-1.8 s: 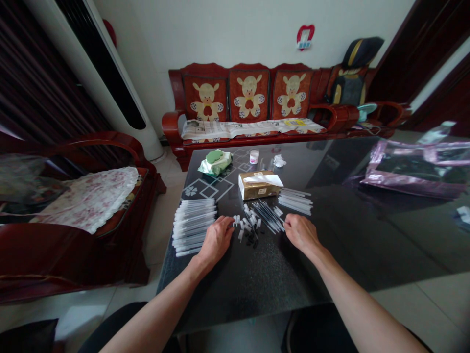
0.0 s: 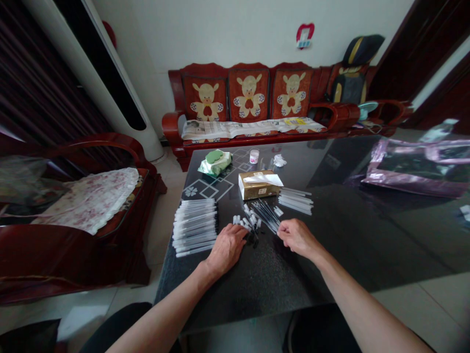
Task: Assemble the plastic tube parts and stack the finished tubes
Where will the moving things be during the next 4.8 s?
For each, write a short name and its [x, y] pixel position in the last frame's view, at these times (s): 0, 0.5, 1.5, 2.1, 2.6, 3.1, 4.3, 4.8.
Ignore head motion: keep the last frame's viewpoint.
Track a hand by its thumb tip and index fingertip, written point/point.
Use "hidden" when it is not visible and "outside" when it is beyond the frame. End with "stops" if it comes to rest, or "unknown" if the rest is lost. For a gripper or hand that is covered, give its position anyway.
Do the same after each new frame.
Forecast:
translucent plastic pen barrel: hidden hidden [295, 207] [291, 214] [275, 212] [270, 215] [240, 238] [234, 226]
thin black ink refill: [269, 227] [268, 233] [239, 231] [239, 232] [253, 258] [252, 258] hidden hidden
left hand: [245, 241]/[251, 235] [235, 232]/[241, 230] [243, 227]/[242, 231] [243, 226]/[243, 233] [259, 247]/[265, 256] [259, 246]/[264, 256] [243, 232]/[244, 231] [241, 229]/[241, 231]
right hand: [281, 233]/[280, 239] [279, 237]/[280, 241] [299, 215]/[298, 210] [303, 219]/[300, 223] [274, 216]/[272, 218] [268, 220]/[268, 222] [243, 264]/[255, 267] [274, 217]/[273, 223]

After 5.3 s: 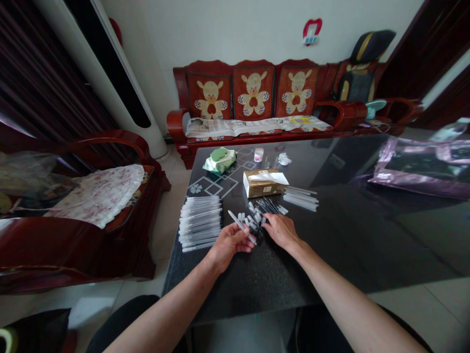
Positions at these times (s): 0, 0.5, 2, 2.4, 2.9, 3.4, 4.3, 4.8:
small dark pen tip: hidden [266, 224] [254, 235] stops
right hand: [265, 224]/[264, 220] [268, 222]/[265, 217] [255, 237]/[257, 235] [256, 236]/[257, 234] [256, 233]/[256, 234] [255, 234]/[255, 232] [256, 231]/[256, 237] [256, 232]/[256, 237]

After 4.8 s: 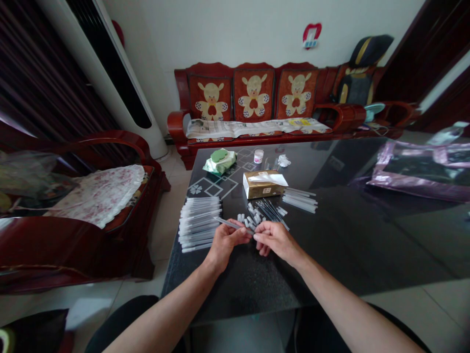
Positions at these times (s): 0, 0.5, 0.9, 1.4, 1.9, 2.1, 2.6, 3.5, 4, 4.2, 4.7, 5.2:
translucent plastic pen barrel: [236, 227] [236, 226] [236, 227] [235, 225] [235, 226] [236, 224] [267, 222] [273, 222] [270, 223] [270, 219] [257, 224] [251, 228]
translucent pen cap: hidden hidden hidden hidden hidden hidden [244, 233] [244, 235] [245, 236] [241, 232] [229, 216] [234, 221]
left hand: [246, 229]/[244, 228] [246, 229]/[244, 228] [247, 229]/[245, 228] [244, 227]/[243, 226] [246, 228]/[245, 228] [248, 229]/[247, 230] [240, 230]/[243, 224] [243, 235]/[246, 233] [244, 241]/[251, 234] [242, 235]/[244, 230] [229, 215]/[229, 212] [234, 217]/[236, 216]
right hand: [255, 233]/[255, 237] [255, 233]/[255, 239] [255, 234]/[255, 242] [255, 236]/[256, 238] [254, 234]/[255, 243] [254, 234]/[252, 235] [268, 226]/[267, 228] [279, 226]/[278, 233] [276, 227]/[275, 234] [276, 223]/[274, 230] [271, 229]/[267, 235] [263, 233]/[261, 241]

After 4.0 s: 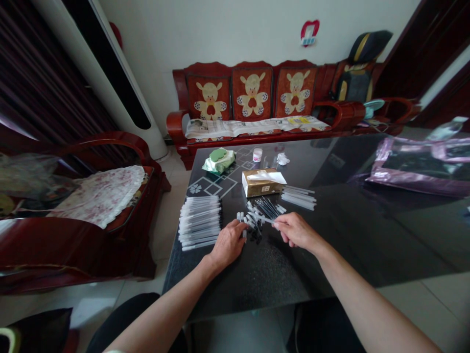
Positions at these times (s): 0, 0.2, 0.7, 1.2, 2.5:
translucent plastic pen barrel: [269, 221] [268, 216] [256, 221] [249, 225] [243, 232]
translucent pen cap: [245, 233] [241, 229] [228, 214] [233, 219] [231, 223]
left hand: [243, 239]/[250, 231] [242, 233]/[243, 228] [228, 213]/[228, 210] [233, 214]/[235, 214] [228, 216]/[232, 214]
right hand: [275, 224]/[274, 231] [275, 221]/[273, 227] [269, 226]/[266, 232] [261, 230]/[260, 238] [245, 232]/[243, 244]

